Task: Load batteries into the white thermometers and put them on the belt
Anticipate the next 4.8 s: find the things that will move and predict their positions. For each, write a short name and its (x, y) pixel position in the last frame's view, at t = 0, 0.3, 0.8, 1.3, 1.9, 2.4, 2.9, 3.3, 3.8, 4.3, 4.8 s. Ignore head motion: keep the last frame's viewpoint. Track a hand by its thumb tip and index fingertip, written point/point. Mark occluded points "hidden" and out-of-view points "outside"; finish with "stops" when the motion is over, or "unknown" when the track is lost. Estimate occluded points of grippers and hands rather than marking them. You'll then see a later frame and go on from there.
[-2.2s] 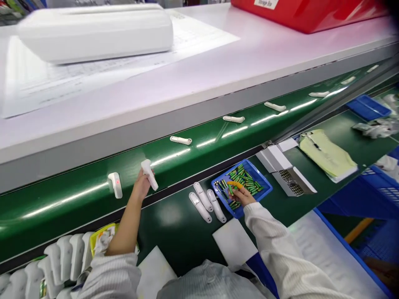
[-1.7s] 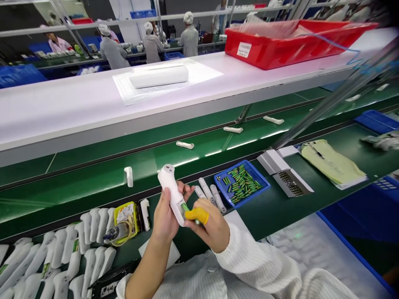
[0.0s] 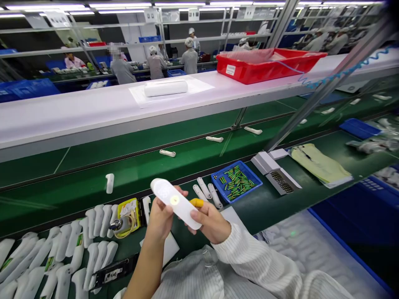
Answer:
white thermometer: (176, 203) (165, 191) (142, 175) (125, 181) stops
white thermometer: (167, 153) (167, 153) (167, 153) (156, 156) (171, 177) (173, 209) (171, 217) (170, 212) (173, 205) (178, 198) (168, 191)
pair of green batteries: hidden hidden hidden hidden (209, 181) (187, 218) (187, 229) (190, 230) (191, 220) hidden hidden
left hand: (172, 204)/(177, 190) (162, 179)/(168, 178) (153, 172)/(147, 167) (162, 161)/(158, 160) (162, 169)/(164, 165) (159, 189)/(165, 181) (160, 195)/(168, 191) (156, 196)/(160, 185) (158, 196)/(156, 187) (175, 200)/(177, 187) (170, 177)/(177, 180)
right hand: (190, 211)/(183, 209) (197, 188)/(194, 192) (220, 180)/(222, 179) unknown

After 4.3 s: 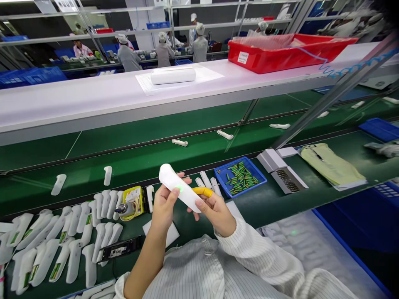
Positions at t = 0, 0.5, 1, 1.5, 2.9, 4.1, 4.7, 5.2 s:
white thermometer: (181, 188) (177, 171) (159, 154) (108, 170) stops
white thermometer: (180, 143) (180, 143) (180, 143) (179, 136) (186, 180) (173, 211) (180, 194) (180, 186)
pair of green batteries: hidden hidden hidden hidden (240, 174) (189, 218) hidden hidden
left hand: (178, 187)/(180, 175) (174, 168)/(181, 171) (164, 161)/(160, 155) (174, 148)/(171, 148) (169, 177)/(173, 169) (162, 186)/(168, 181) (181, 190)/(184, 176) (174, 179)/(185, 173)
right hand: (196, 200)/(190, 192) (206, 183)/(203, 184) (226, 178)/(228, 175) (223, 177)/(223, 175) (232, 172)/(234, 171) (186, 209)/(188, 204) (197, 207)/(192, 198) (195, 192)/(185, 197)

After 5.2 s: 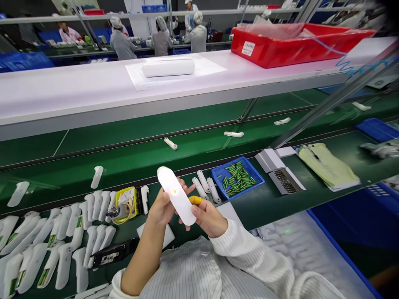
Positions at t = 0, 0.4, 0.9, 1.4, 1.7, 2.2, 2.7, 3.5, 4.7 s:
white thermometer: (176, 195) (156, 165) (101, 169) stops
white thermometer: (170, 144) (170, 144) (165, 142) (162, 151) (165, 170) (159, 203) (162, 220) (164, 220) (168, 186)
pair of green batteries: hidden hidden hidden (238, 172) (212, 172) (178, 216) (178, 233) (184, 232) hidden
left hand: (168, 189)/(181, 181) (159, 169)/(156, 162) (168, 152)/(166, 147) (162, 157)/(155, 155) (154, 162)/(160, 160) (147, 180)/(157, 173) (150, 197)/(156, 192) (146, 214)/(144, 199) (156, 173)/(173, 169)
right hand: (193, 203)/(182, 205) (236, 177)/(238, 175) (240, 179)/(240, 178) (234, 167)/(235, 170) (211, 171)/(209, 171) (173, 225)/(177, 222) (194, 224)/(187, 226) (175, 244)/(173, 223) (200, 187)/(193, 185)

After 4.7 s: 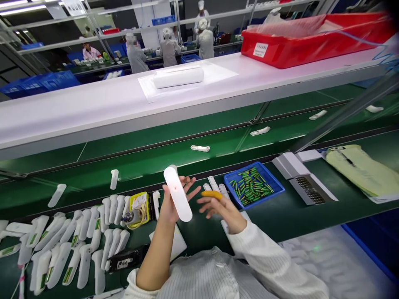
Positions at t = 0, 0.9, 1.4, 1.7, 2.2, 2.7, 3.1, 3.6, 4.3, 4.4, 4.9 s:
white thermometer: (178, 194) (124, 184) stops
white thermometer: (200, 148) (194, 148) (190, 154) (188, 172) (188, 200) (180, 228) (180, 234) (180, 229) (175, 233) (174, 230) (189, 183)
pair of green batteries: hidden hidden hidden (239, 182) (204, 211) (200, 234) (199, 249) (196, 240) hidden hidden hidden
left hand: (166, 182)/(183, 177) (186, 156)/(188, 150) (191, 158)/(189, 156) (193, 170)/(189, 170) (188, 202)/(177, 180) (183, 236)/(168, 195) (179, 241)/(165, 200) (179, 229)/(164, 200) (170, 243)/(178, 216) (169, 237)/(178, 214) (183, 186)/(181, 180)
right hand: (212, 197)/(204, 193) (240, 193)/(243, 195) unknown

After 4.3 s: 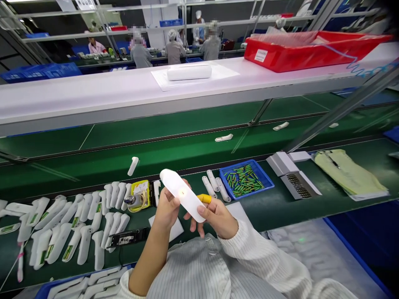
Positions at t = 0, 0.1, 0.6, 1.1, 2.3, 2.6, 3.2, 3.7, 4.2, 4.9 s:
white thermometer: (183, 195) (182, 194) (191, 170) (187, 151) stops
white thermometer: (224, 138) (224, 138) (224, 138) (224, 138) (224, 138) (224, 138) (214, 138) (232, 160) (288, 188) (335, 230)
pair of green batteries: hidden hidden hidden hidden hidden hidden hidden (245, 183) (263, 189) (259, 225)
left hand: (180, 199)/(185, 186) (179, 196)/(184, 185) (186, 171)/(183, 168) (219, 189)/(228, 179) (195, 160)/(195, 157) (196, 154)/(193, 149) (199, 146)/(197, 143) (207, 171)/(202, 169) (230, 191)/(221, 182) (251, 213)/(225, 184)
right hand: (197, 208)/(188, 206) (197, 205)/(187, 204) (195, 171)/(193, 181) (193, 167)/(193, 164) unknown

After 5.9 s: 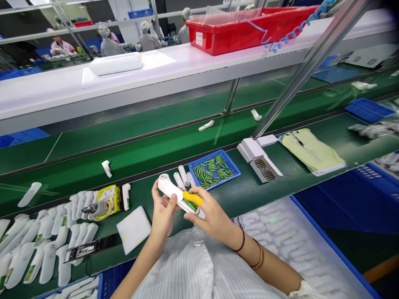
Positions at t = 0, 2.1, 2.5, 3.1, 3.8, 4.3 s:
white thermometer: (179, 196) (146, 161) stops
white thermometer: (206, 125) (188, 127) (186, 128) (174, 149) (166, 175) (167, 182)
pair of green batteries: hidden (203, 176) (205, 170) (190, 168) (184, 188) (186, 191)
left hand: (176, 192)/(163, 179) (187, 136)/(187, 130) (190, 134)/(188, 134) (174, 160)/(172, 155) (175, 185)/(153, 160) (174, 186)/(154, 170)
right hand: (187, 210)/(183, 199) (204, 176)/(202, 178) (205, 166)/(205, 168) (197, 168)/(194, 173) (199, 181)/(197, 180) (178, 195)/(177, 187)

